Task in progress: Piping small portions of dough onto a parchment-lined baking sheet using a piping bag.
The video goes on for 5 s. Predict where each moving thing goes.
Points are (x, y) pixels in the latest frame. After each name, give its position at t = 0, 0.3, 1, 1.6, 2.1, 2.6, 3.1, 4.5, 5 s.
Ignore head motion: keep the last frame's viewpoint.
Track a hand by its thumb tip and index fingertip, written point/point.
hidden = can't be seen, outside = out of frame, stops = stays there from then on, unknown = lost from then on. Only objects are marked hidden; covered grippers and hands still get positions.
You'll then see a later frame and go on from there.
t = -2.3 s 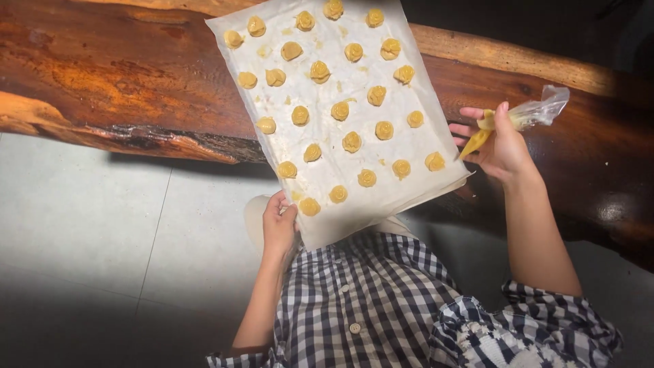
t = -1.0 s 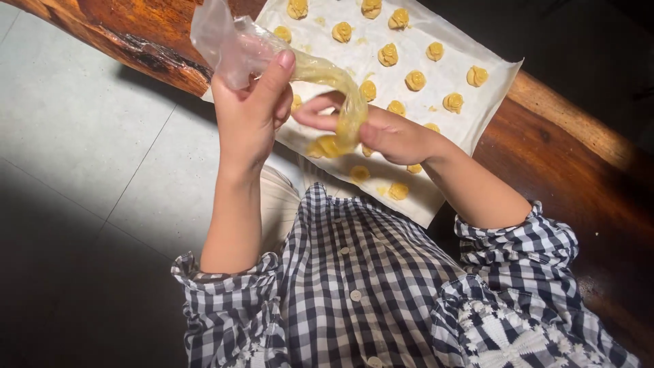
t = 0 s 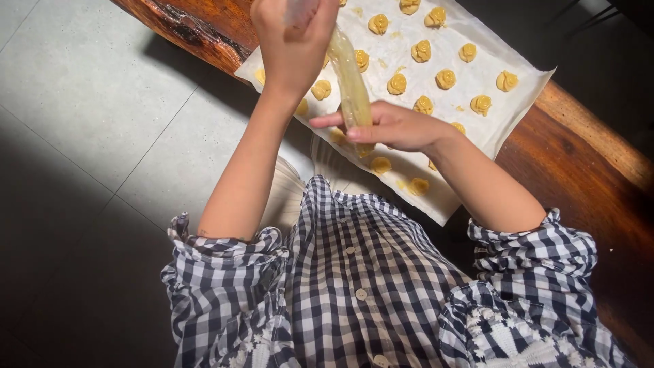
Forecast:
clear piping bag with yellow dough: (343, 61) (362, 72) (381, 33) (363, 19) (360, 14) (347, 17) (343, 22) (338, 34) (338, 30)
left hand: outside/(320, 18) (346, 11)/(338, 27) (360, 49)/(353, 37) (334, 60)/(330, 58) (273, 129)/(272, 131) (266, 209)/(274, 214) (269, 208)/(277, 216) (264, 211)/(274, 217) (264, 214)/(273, 220)
right hand: (350, 134)/(320, 129) (356, 124)/(314, 135) (337, 23)/(335, 42) (336, 20)/(331, 32) (345, 25)/(350, 42) (338, 30)/(343, 37) (340, 39)/(347, 46) (345, 53)/(350, 52) (344, 36)/(352, 42)

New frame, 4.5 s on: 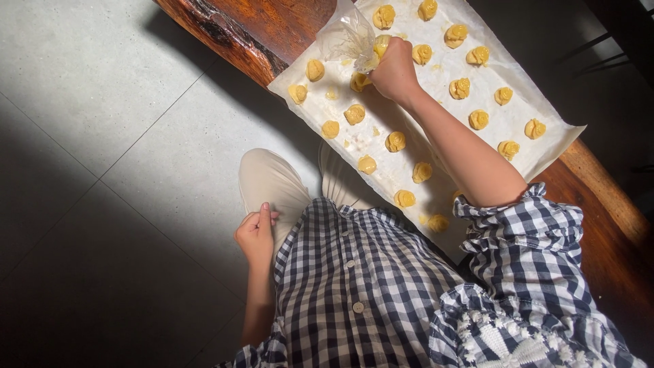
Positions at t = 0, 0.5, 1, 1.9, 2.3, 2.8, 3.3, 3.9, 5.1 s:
clear piping bag with yellow dough: (366, 46) (367, 42) (366, 42) (373, 35) (368, 33) (368, 30) (316, 70) (329, 65) (313, 48)
left hand: (267, 206)/(275, 213) (266, 208)/(274, 215) (265, 207)/(273, 214) (268, 191)/(276, 203) (270, 195)/(278, 206) (304, 140)/(305, 140) (296, 49)/(297, 49) (319, 11)/(320, 41) (335, 25)/(332, 31)
right hand: (369, 65)/(374, 65) (370, 49)/(378, 55) (370, 55)/(376, 59) (361, 52)/(367, 50) (363, 44)/(366, 47) (365, 50)/(374, 30) (342, 139)/(317, 129) (329, 111)/(328, 145) (319, 47)/(316, 51)

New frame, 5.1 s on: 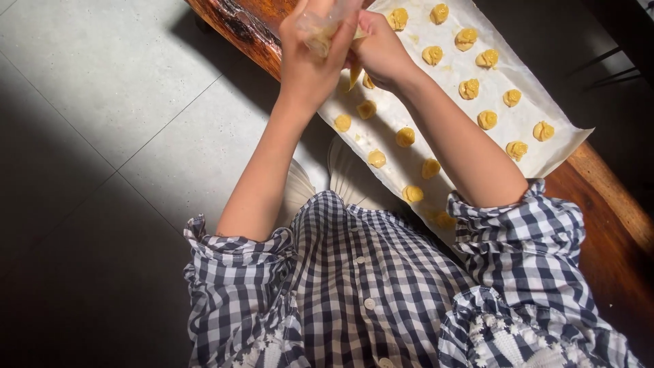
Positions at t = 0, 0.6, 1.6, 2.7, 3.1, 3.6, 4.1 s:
clear piping bag with yellow dough: (329, 37) (406, 95) (409, 100) (410, 102) (411, 99) stops
left hand: (356, 14)/(351, 20) (420, 106)/(417, 100) (415, 113)/(419, 107) (419, 111)/(421, 109) (419, 111)/(421, 109) (418, 111)/(422, 108) (423, 108)/(425, 107)
right hand: (334, 37)/(330, 40) (352, 43)/(367, 54) (367, 44)/(385, 69) (362, 46)/(385, 67) (361, 53)/(387, 73) (367, 44)/(390, 66) (368, 26)/(389, 55)

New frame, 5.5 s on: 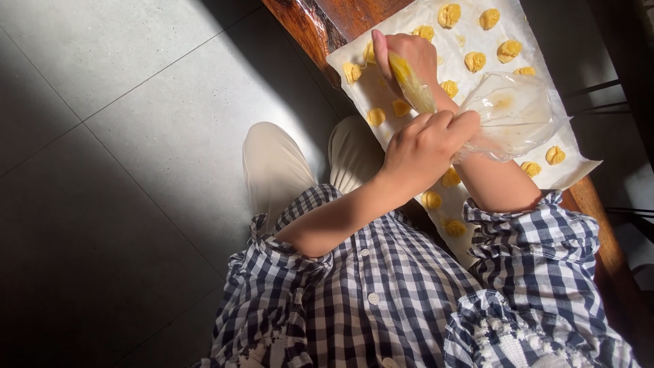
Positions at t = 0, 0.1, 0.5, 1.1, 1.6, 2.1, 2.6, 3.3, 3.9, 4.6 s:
left hand: (452, 128)/(458, 128) (448, 131)/(454, 130) (446, 132)/(453, 131) (444, 131)/(452, 129) (449, 127)/(451, 129) (446, 129)/(450, 128) (447, 134)/(453, 130) (442, 137)/(451, 133) stops
right hand: (378, 35)/(395, 70) (373, 41)/(392, 72) (367, 48)/(391, 75) (364, 41)/(390, 68) (363, 59)/(389, 74) (376, 70)/(387, 70) (369, 74)/(378, 69) (388, 84)/(383, 73) (382, 85)/(384, 79) (376, 68)/(383, 70)

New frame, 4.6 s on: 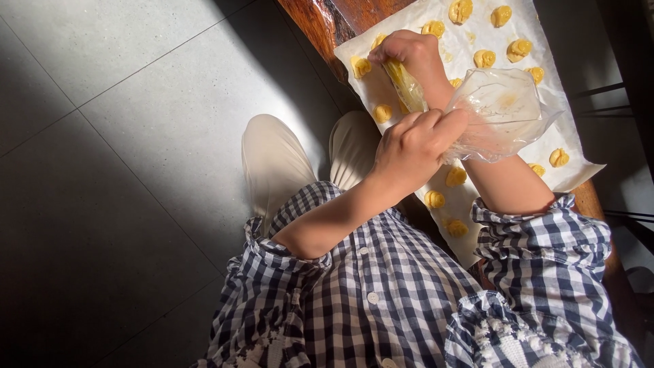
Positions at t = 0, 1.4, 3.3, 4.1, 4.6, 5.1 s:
clear piping bag with yellow dough: (429, 109) (432, 104) (423, 48) (469, 132) stops
left hand: (440, 130)/(453, 124) (451, 122)/(455, 120) (478, 63)/(453, 88) (483, 150)/(488, 142) (478, 148)/(478, 146) (480, 151)/(482, 147)
right hand: (374, 61)/(381, 64) (374, 66)/(373, 61) (402, 45)/(409, 35) (426, 65)/(436, 85) (425, 69)/(433, 89) (421, 66)/(428, 88)

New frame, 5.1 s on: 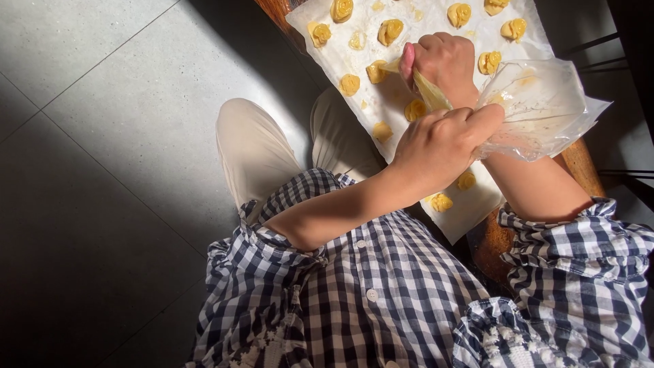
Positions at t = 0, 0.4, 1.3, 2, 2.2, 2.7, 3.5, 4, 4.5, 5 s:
clear piping bag with yellow dough: (462, 110) (462, 112) (462, 115) (463, 118) (466, 120) (470, 124) (472, 127) (471, 129) (478, 133) (492, 108)
left hand: (478, 129)/(479, 125) (477, 131)/(479, 126) (473, 132)/(480, 126) (474, 130)/(479, 132) (476, 133)/(482, 134) (480, 141)/(487, 139) (484, 145)/(493, 139) (480, 145)/(491, 140) (487, 140)/(493, 148) (491, 117)/(503, 119)
right hand: (413, 43)/(422, 66) (410, 46)/(423, 70) (407, 38)/(422, 65) (396, 44)/(411, 70) (400, 47)/(415, 74) (410, 46)/(423, 71) (411, 44)/(423, 69) (407, 47)/(422, 74) (419, 40)/(431, 73) (413, 65)/(451, 31)

